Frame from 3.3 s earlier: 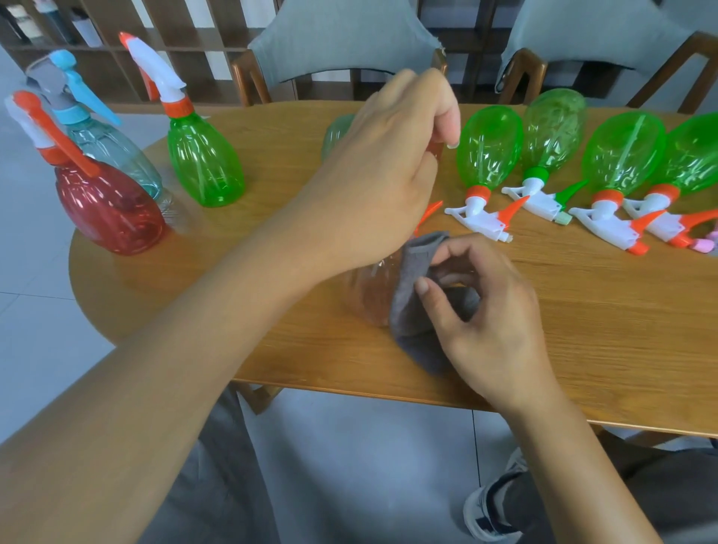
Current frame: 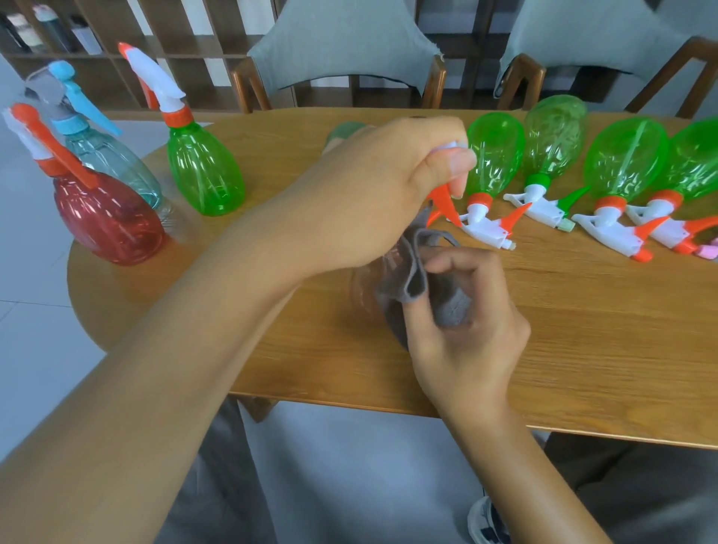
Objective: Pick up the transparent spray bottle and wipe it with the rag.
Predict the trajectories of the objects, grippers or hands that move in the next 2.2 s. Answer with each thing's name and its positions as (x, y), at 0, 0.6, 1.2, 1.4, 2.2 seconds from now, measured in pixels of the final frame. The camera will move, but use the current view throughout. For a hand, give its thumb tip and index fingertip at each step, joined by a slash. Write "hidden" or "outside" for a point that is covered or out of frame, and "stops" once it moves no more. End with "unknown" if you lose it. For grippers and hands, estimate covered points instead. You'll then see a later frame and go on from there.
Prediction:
transparent spray bottle: (381, 275) (388, 260) (387, 269) (380, 279) (376, 282)
gray rag: (424, 286) (418, 310) (427, 305) (420, 295) (416, 289)
left hand: (467, 142)/(449, 188) (490, 133)/(456, 199) (473, 163)/(452, 212) (473, 172)/(455, 212) (460, 164)/(478, 146)
right hand: (421, 275)/(435, 266) (420, 293)/(427, 282) (432, 266)/(460, 259) (423, 254)/(464, 242) (414, 253)/(433, 243)

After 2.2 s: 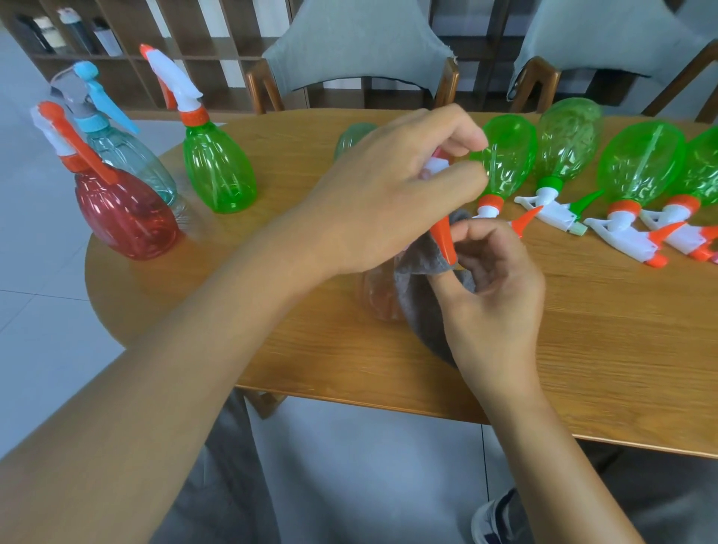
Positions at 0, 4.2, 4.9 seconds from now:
transparent spray bottle: (384, 280) (409, 252) (400, 249)
gray rag: (424, 289) (451, 317) (450, 324)
left hand: (471, 164)/(489, 147) (405, 178)/(435, 162) (427, 293)/(402, 193)
right hand: (422, 253)/(442, 243) (441, 296)/(448, 242) (454, 298)/(461, 294)

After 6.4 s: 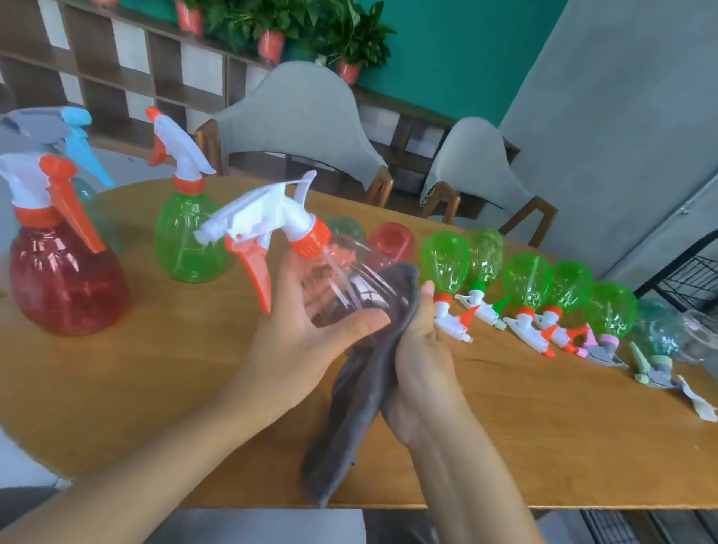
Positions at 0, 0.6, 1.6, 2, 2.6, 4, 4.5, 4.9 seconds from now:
transparent spray bottle: (340, 269) (266, 286) (267, 291) (260, 279) (283, 302) (266, 326) (255, 328) (245, 330)
gray rag: (361, 387) (310, 413) (353, 408) (351, 416) (374, 420) (323, 386) (317, 391) (305, 383)
left hand: (375, 318)/(335, 252) (321, 286)/(287, 277) (276, 270)/(295, 287) (270, 271)/(286, 274) (309, 308)/(283, 293) (268, 319)/(278, 317) (257, 325)/(270, 314) (238, 314)/(255, 311)
right hand: (421, 278)/(368, 299) (347, 316)/(326, 324) (356, 323)/(353, 342) (340, 331)/(337, 358) (379, 316)/(364, 354) (310, 301)/(309, 302) (303, 316)/(300, 312) (297, 300)/(296, 295)

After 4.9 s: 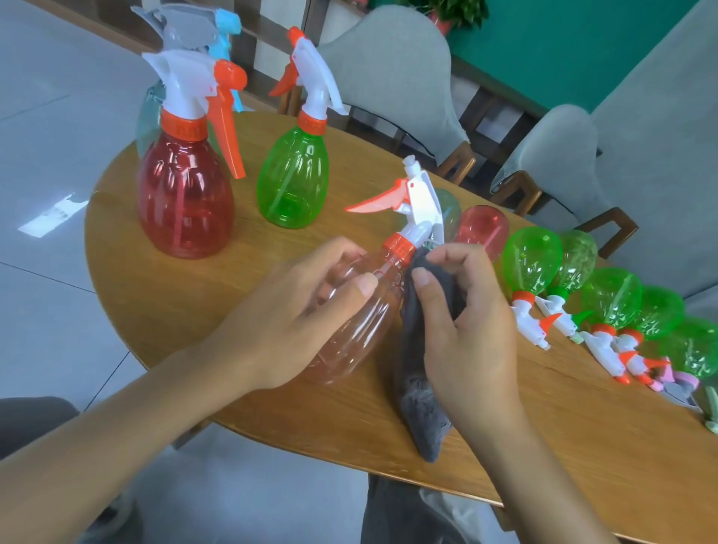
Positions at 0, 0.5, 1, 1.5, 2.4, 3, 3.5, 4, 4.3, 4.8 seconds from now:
transparent spray bottle: (368, 292) (372, 291) (369, 285) (369, 287) (376, 294) (377, 288) (368, 269) (371, 268) (376, 272) (383, 271)
gray rag: (417, 359) (422, 348) (433, 337) (431, 351) (419, 372) (421, 377) (441, 381) (431, 363) (419, 338) (427, 345)
left hand: (370, 274)/(376, 274) (369, 279)/(379, 266) (366, 286)/(378, 254) (380, 305)/(377, 257) (390, 317)/(383, 254) (408, 330)/(380, 257) (381, 283)/(364, 230) (394, 290)/(364, 237) (380, 286)/(374, 237) (387, 295)/(377, 232)
right hand: (421, 272)/(423, 266) (432, 259)/(436, 255) (451, 247)/(455, 243) (445, 261)/(450, 253) (421, 298)/(422, 277) (417, 295)/(428, 292) (459, 301)/(461, 298) (437, 268)/(438, 265) (438, 232)/(435, 238) (444, 246)/(446, 247)

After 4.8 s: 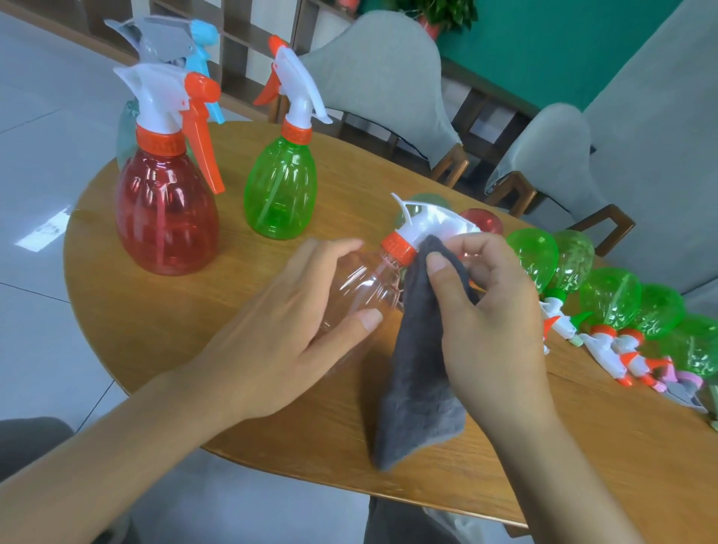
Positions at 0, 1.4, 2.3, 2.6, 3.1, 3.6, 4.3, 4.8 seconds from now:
transparent spray bottle: (370, 284) (366, 293) (373, 291) (365, 283) (373, 308) (378, 320) (367, 305) (359, 275)
gray rag: (418, 359) (423, 375) (418, 369) (411, 375) (436, 354) (431, 349) (416, 357) (423, 365)
left hand: (374, 309)/(364, 243) (388, 356)/(380, 257) (384, 327)/(376, 260) (371, 304)/(367, 249) (367, 288)/(373, 266) (373, 296)/(382, 286) (365, 282)/(369, 263) (378, 312)/(351, 231)
right hand: (433, 255)/(434, 257) (421, 284)/(422, 278) (431, 277)/(427, 256) (420, 292)/(416, 277) (499, 289)/(486, 294) (458, 283)/(458, 279) (422, 297)/(422, 293) (453, 309)/(450, 304)

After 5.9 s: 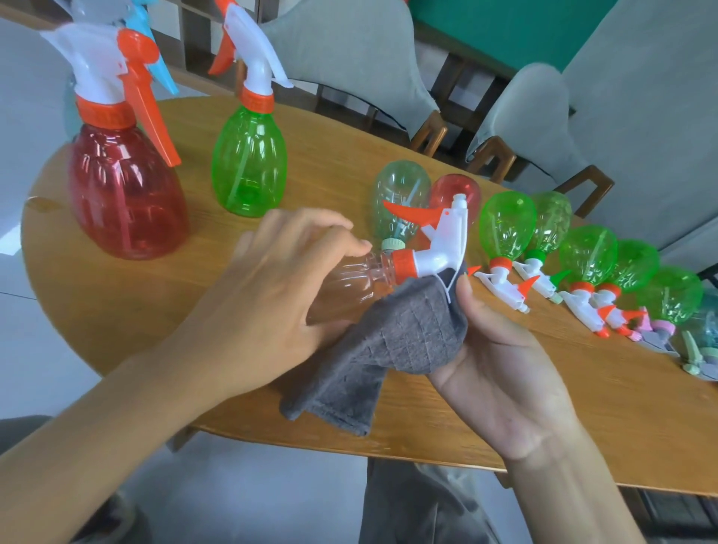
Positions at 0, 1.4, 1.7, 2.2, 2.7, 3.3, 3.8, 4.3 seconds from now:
transparent spray bottle: (359, 278) (365, 295) (368, 305) (364, 301) (364, 299) (360, 285) (299, 215) (283, 229)
gray rag: (384, 345) (421, 335) (422, 332) (412, 353) (410, 348) (402, 342) (404, 356) (410, 364)
left hand: (359, 333)/(361, 253) (361, 346)/(376, 262) (358, 352)/(378, 272) (354, 338)/(369, 267) (357, 332)/(363, 263) (360, 319)/(365, 246) (330, 245)/(271, 175) (318, 272)/(234, 211)
right hand: (449, 281)/(419, 264) (515, 272)/(489, 255) (503, 266)/(476, 276) (458, 234)/(464, 303) (442, 245)/(433, 288) (430, 258)/(435, 309) (425, 322)/(423, 309) (457, 339)/(443, 332)

